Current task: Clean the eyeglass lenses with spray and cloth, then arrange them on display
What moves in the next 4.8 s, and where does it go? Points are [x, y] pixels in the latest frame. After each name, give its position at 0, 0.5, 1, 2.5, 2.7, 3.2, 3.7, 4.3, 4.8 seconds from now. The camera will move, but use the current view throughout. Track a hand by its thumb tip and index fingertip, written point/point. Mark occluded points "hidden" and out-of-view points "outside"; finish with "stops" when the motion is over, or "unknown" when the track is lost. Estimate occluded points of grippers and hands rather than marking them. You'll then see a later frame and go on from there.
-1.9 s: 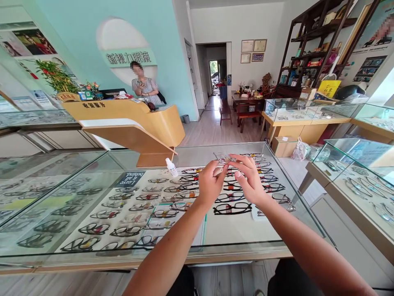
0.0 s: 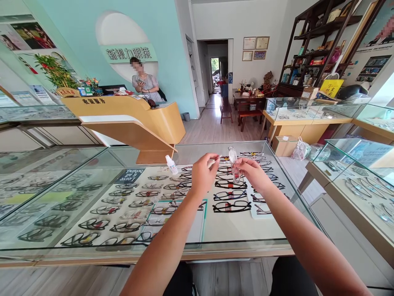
clear-framed eyeglasses: [234, 164] [235, 162] [242, 154] [254, 147] [254, 147] [248, 152] [239, 160] [231, 166] [236, 161]
small white spray bottle: [172, 165] [172, 165] [172, 165] [166, 157] [186, 150] [207, 163] [209, 164] [208, 166] [200, 160]
beige cleaning cloth: [211, 170] [201, 159] hidden [183, 163] [194, 169] [211, 178] [210, 180] [207, 169] hidden
left hand: [219, 160]/[219, 158] [208, 154]/[207, 152] [230, 171]/[233, 167] [176, 151]/[173, 153] [191, 144]/[194, 148] [215, 154]/[214, 161] [210, 154]/[216, 167] [219, 160]/[218, 171] [201, 148]/[207, 162]
right hand: [235, 164]/[236, 166] [237, 162]/[239, 165] [245, 156]/[244, 159] [257, 149]/[256, 151] [257, 150]/[255, 150] [250, 155]/[251, 157] [241, 162]/[242, 165] [233, 169]/[235, 172] [239, 162]/[240, 166]

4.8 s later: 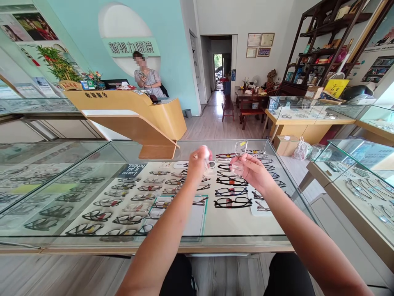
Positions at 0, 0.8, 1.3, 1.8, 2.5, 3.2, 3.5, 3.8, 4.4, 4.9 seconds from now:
clear-framed eyeglasses: [239, 158] [240, 158] [240, 158] [240, 157] [240, 156] [243, 155] stops
small white spray bottle: [205, 154] [175, 155] [177, 159] stops
beige cleaning cloth: hidden hidden hidden hidden [226, 179] [233, 178] [233, 177] [234, 169] [231, 170] [236, 173]
left hand: [204, 144]/[209, 159] [182, 154]/[179, 155] [178, 149]/[163, 149] unknown
right hand: [241, 159]/[242, 163] [243, 157]/[245, 160] [242, 158]/[244, 161] [243, 158]/[243, 161] [242, 161]/[243, 163] [246, 158]/[246, 159] [246, 159]/[245, 160] [249, 153]/[249, 157] [243, 155]/[242, 158] [242, 156]/[242, 160]

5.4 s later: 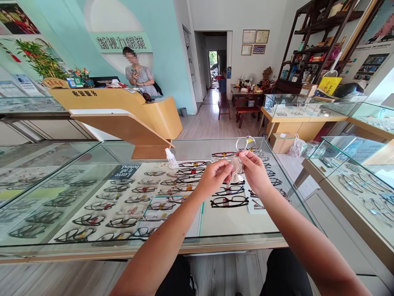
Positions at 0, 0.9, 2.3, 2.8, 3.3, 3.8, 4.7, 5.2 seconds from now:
clear-framed eyeglasses: [240, 152] [235, 153] stops
left hand: [234, 165]/[232, 174] [237, 171]/[236, 167] [238, 169]/[237, 166] [233, 163]/[236, 168] [241, 173]/[238, 170] [242, 177]/[237, 170] [234, 165]/[231, 170] [232, 163]/[235, 169]
right hand: [241, 153]/[242, 157] [236, 159]/[236, 161] [235, 160]/[237, 165] [237, 159]/[238, 164] [238, 156]/[238, 160] [238, 157]/[238, 161] [234, 162]/[234, 167] [234, 161]/[236, 163]

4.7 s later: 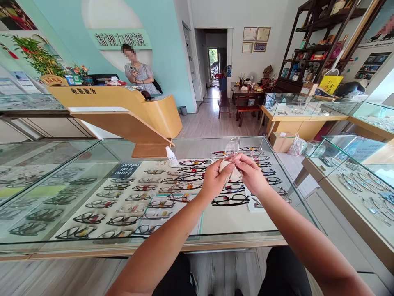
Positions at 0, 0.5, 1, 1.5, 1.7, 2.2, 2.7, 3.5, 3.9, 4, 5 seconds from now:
clear-framed eyeglasses: [232, 153] [235, 153] [233, 156] [228, 163] [227, 165] [227, 167] stops
beige cleaning cloth: [230, 169] [233, 171] [223, 162] [224, 161] [224, 160] [223, 161] [221, 165] [223, 165] [222, 169] [222, 166] [223, 162]
left hand: [235, 164]/[232, 169] [233, 161]/[235, 167] [214, 149]/[221, 153] [221, 154]/[225, 161] [225, 158]/[229, 157] [229, 166]/[228, 159] [228, 160]/[224, 165] [231, 170]/[226, 163] [222, 156]/[219, 166] [222, 157]/[221, 166] [225, 159]/[226, 159]
right hand: [235, 161]/[235, 166] [235, 159]/[237, 162] [233, 162]/[234, 166] [225, 168]/[229, 172] [228, 167]/[231, 172] [229, 168]/[230, 173] [228, 171]/[227, 176] [229, 169]/[228, 174] [227, 171]/[227, 176] [231, 169]/[232, 173] [231, 166]/[231, 170]

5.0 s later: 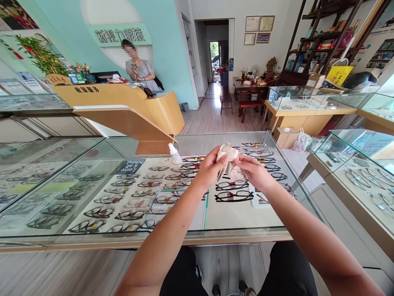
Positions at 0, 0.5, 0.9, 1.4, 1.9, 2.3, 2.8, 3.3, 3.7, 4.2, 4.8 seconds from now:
clear-framed eyeglasses: [234, 164] [229, 168] [238, 158] [237, 154] [241, 151] [265, 140] [245, 145] [234, 153] [240, 154] [224, 91] [235, 91]
beige cleaning cloth: [227, 158] [222, 165] [227, 159] [225, 155] [234, 165] [242, 173] [215, 162] [208, 155] [199, 145] [177, 124] [186, 125]
left hand: [229, 155]/[230, 154] [221, 148]/[221, 163] [214, 142]/[223, 147] [213, 141]/[227, 142] unknown
right hand: [235, 161]/[235, 166] [229, 167]/[227, 171] [242, 153]/[239, 159] [239, 156]/[238, 160] [244, 154]/[243, 158] [262, 145]/[261, 149] [252, 149]/[250, 156] [244, 161]/[243, 168] [252, 162]/[251, 156] [257, 117]/[283, 66] [266, 108]/[278, 71]

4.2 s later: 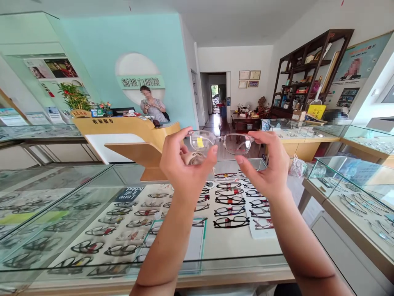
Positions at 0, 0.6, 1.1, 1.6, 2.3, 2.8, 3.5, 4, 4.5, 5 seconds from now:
clear-framed eyeglasses: [221, 142] [228, 140] [228, 139] [228, 141] [227, 138] [226, 138] [224, 139] [227, 140] [230, 141] [230, 142]
beige cleaning cloth: [193, 160] [198, 160] [200, 159] [201, 160] [204, 161] [209, 164] [206, 160] [207, 161] [208, 161] [215, 166]
left hand: [217, 145]/[193, 128] [218, 150]/[205, 130] [221, 149]/[208, 132] [222, 150]/[208, 130] [218, 147]/[202, 125] [221, 146]/[206, 123] [220, 147]/[198, 128] [221, 149]/[198, 127] [225, 150]/[201, 127] [226, 149]/[203, 127]
right hand: [240, 156]/[248, 134] [247, 149]/[251, 129] [247, 149]/[249, 133] [244, 150]/[246, 136] [244, 150]/[248, 133] [241, 152]/[247, 133] [249, 147]/[250, 131] [257, 142]/[253, 132] [260, 139]/[256, 136] [261, 139]/[255, 137]

